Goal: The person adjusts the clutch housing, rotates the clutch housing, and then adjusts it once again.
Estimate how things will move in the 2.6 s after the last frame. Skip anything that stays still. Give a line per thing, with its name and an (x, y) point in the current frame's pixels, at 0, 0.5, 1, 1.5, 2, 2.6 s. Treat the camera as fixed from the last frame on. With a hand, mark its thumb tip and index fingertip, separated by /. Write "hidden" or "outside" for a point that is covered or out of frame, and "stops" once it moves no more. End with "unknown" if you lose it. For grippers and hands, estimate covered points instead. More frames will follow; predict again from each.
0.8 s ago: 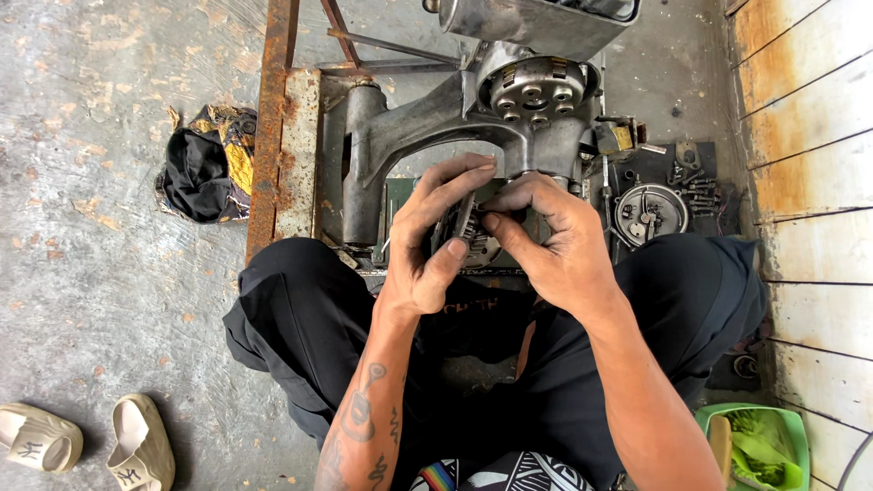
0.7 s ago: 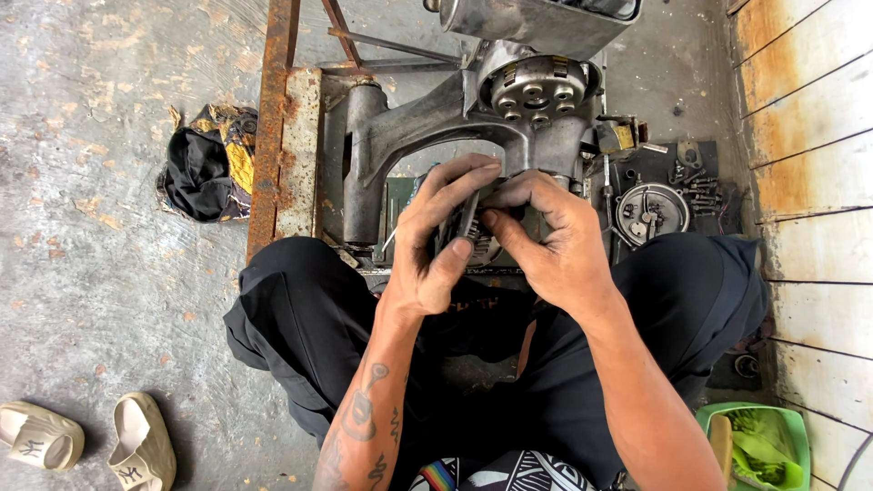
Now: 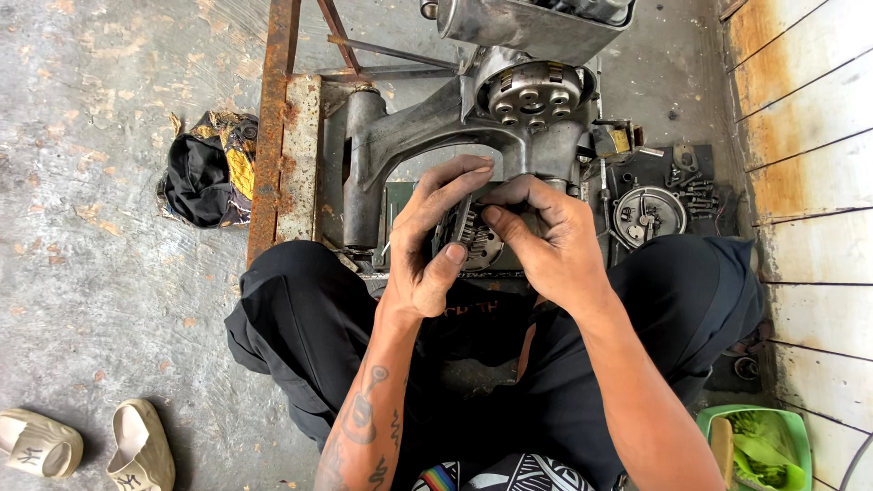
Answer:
right hand: (486, 211)/(482, 211) (487, 210)/(485, 208) (506, 191)/(502, 191) (502, 196)/(497, 191) (492, 201)/(492, 191) (485, 209)/(486, 199)

